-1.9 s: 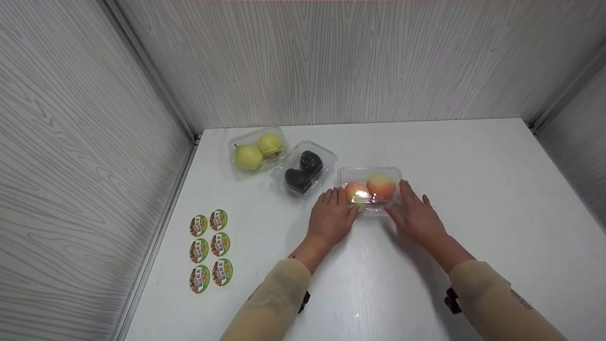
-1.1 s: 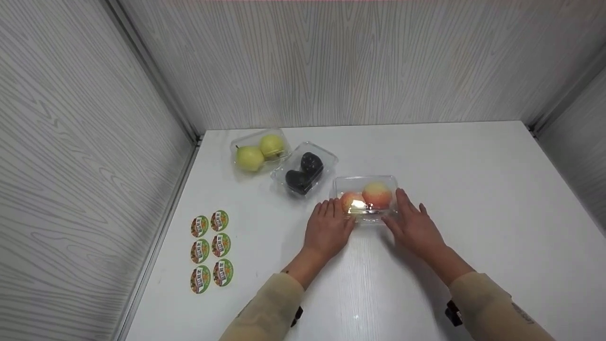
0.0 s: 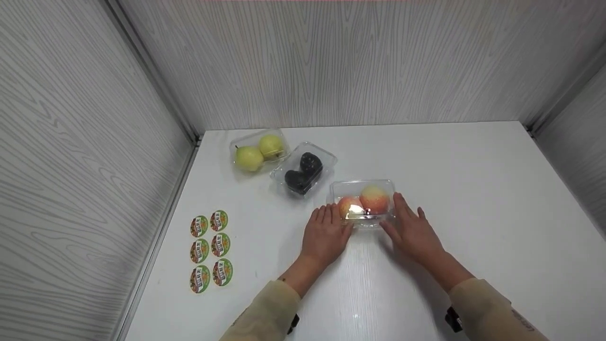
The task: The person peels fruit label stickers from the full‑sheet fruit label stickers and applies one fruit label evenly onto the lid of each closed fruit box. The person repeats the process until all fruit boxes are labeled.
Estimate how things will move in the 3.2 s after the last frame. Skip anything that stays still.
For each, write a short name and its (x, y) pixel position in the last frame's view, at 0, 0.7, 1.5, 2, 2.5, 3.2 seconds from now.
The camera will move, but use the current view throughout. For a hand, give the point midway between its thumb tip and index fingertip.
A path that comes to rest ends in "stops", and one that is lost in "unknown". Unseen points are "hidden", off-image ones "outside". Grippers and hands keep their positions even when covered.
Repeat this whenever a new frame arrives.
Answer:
sheet of fruit label stickers: (210, 250) (210, 250) (210, 250) (210, 250) (216, 250) (237, 249)
oval fruit label sticker: (199, 226) (199, 226) (199, 226) (199, 226) (199, 226) (234, 220)
left hand: (339, 210) (337, 209) (278, 195) (227, 207) (234, 217) (237, 211)
right hand: (386, 205) (387, 203) (354, 202) (318, 209) (301, 215) (274, 229)

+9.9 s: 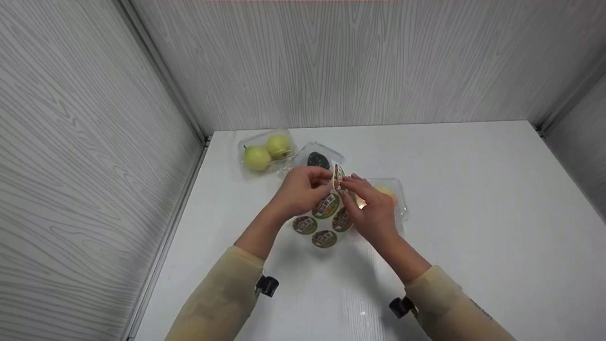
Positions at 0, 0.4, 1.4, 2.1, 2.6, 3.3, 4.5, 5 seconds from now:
sheet of fruit label stickers: (326, 210) (327, 215) (327, 218) (328, 219) (329, 222) (329, 224) (320, 229) (315, 233)
oval fruit label sticker: (338, 177) (340, 179) (342, 180) (341, 183) (342, 184) (342, 187) (347, 193) (346, 195)
left hand: (329, 178) (334, 178) (337, 181) (337, 182) (337, 183) (336, 186) (319, 193) (312, 198)
right hand: (336, 183) (338, 183) (338, 185) (337, 187) (337, 188) (340, 190) (353, 191) (355, 192)

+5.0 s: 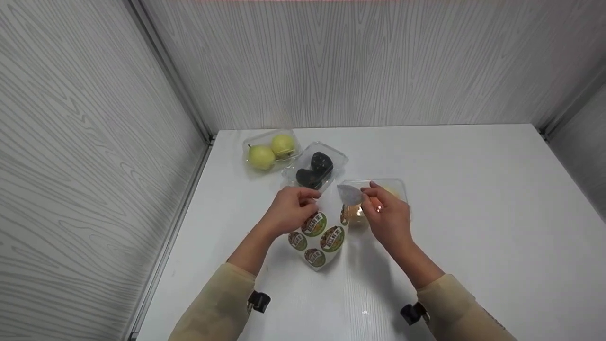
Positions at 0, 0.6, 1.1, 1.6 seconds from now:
sheet of fruit label stickers: (319, 231) (313, 233) (302, 237) (279, 244)
oval fruit label sticker: (350, 194) (353, 193) (361, 194) (366, 195)
left hand: (316, 197) (309, 199) (291, 202) (259, 213)
right hand: (359, 191) (364, 189) (371, 191) (375, 192)

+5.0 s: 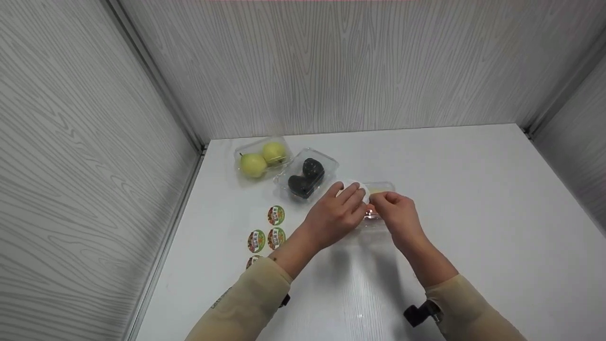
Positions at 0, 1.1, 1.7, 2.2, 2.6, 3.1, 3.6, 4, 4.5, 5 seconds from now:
oval fruit label sticker: hidden hidden (346, 175) (359, 176) (362, 178) (361, 181) (361, 189) (364, 194) stops
left hand: (360, 199) (341, 189) (335, 169) (345, 168) (347, 171) (345, 182) (344, 183) (347, 190) stops
right hand: (366, 196) (367, 193) (360, 184) (360, 184) (365, 186) (369, 184) (371, 190) (375, 193) stops

